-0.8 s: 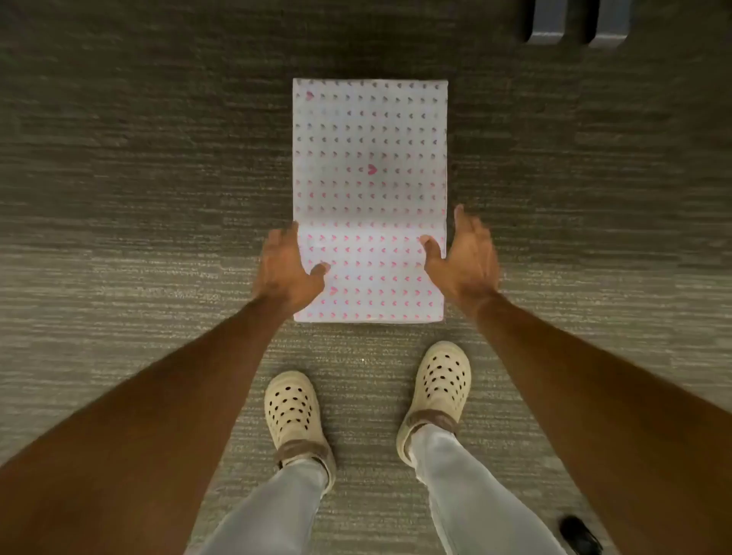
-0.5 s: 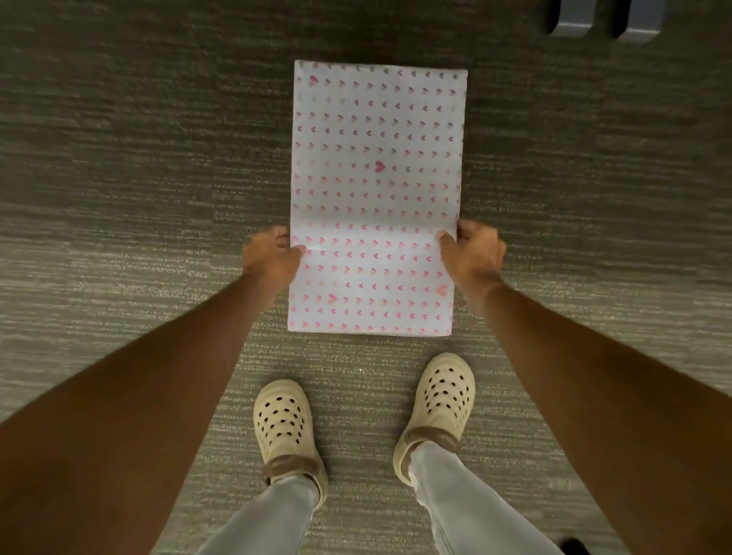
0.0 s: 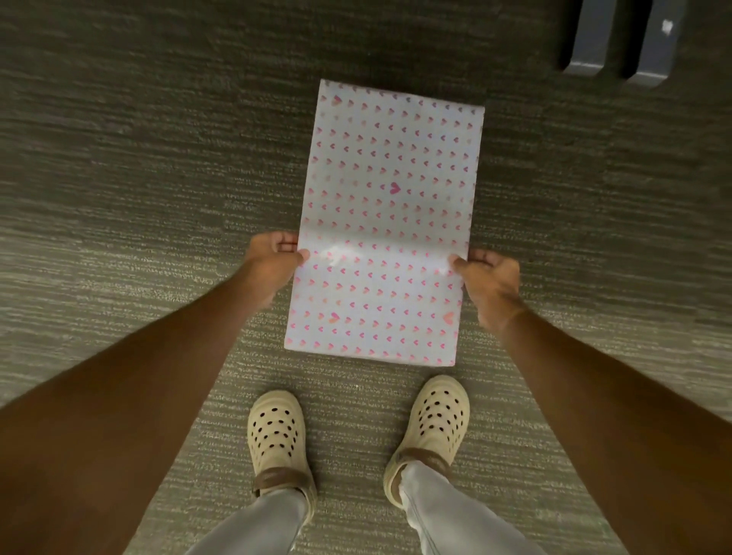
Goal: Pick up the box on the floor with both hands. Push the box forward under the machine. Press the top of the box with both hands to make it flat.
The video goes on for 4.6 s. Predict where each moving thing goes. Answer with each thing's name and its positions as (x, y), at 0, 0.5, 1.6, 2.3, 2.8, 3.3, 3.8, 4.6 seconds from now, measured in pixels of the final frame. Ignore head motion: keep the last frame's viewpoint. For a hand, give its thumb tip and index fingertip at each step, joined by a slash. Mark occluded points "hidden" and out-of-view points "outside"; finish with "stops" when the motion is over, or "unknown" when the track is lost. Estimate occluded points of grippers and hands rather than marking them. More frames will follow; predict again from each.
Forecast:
white box with pink hearts: (385, 222) (399, 191) outside outside stops
left hand: (304, 256)/(303, 245) (303, 211)/(300, 202) outside outside outside outside outside outside
right hand: (451, 257)/(456, 254) (483, 209)/(489, 205) outside outside outside outside outside outside

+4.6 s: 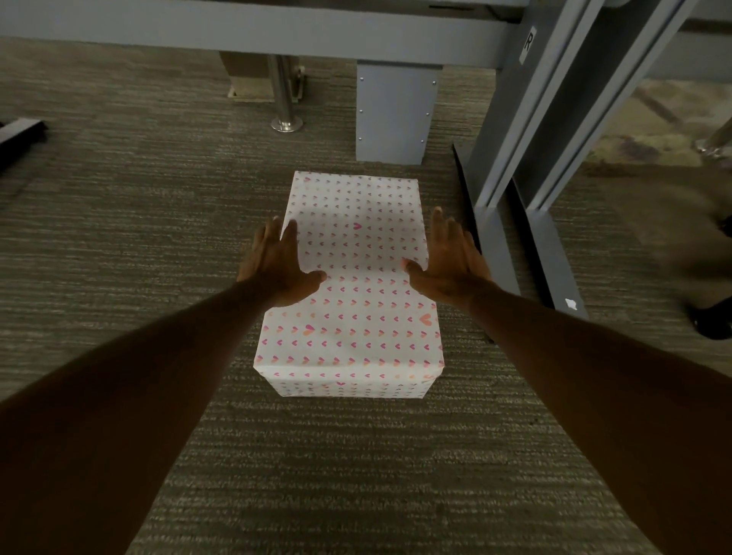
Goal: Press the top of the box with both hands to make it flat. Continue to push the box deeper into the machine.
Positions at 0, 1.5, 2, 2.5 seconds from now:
white box with pink hearts: (352, 283) (424, 238) (435, 239) (447, 241)
right hand: (403, 263)/(437, 207) (478, 224)/(485, 228) unknown

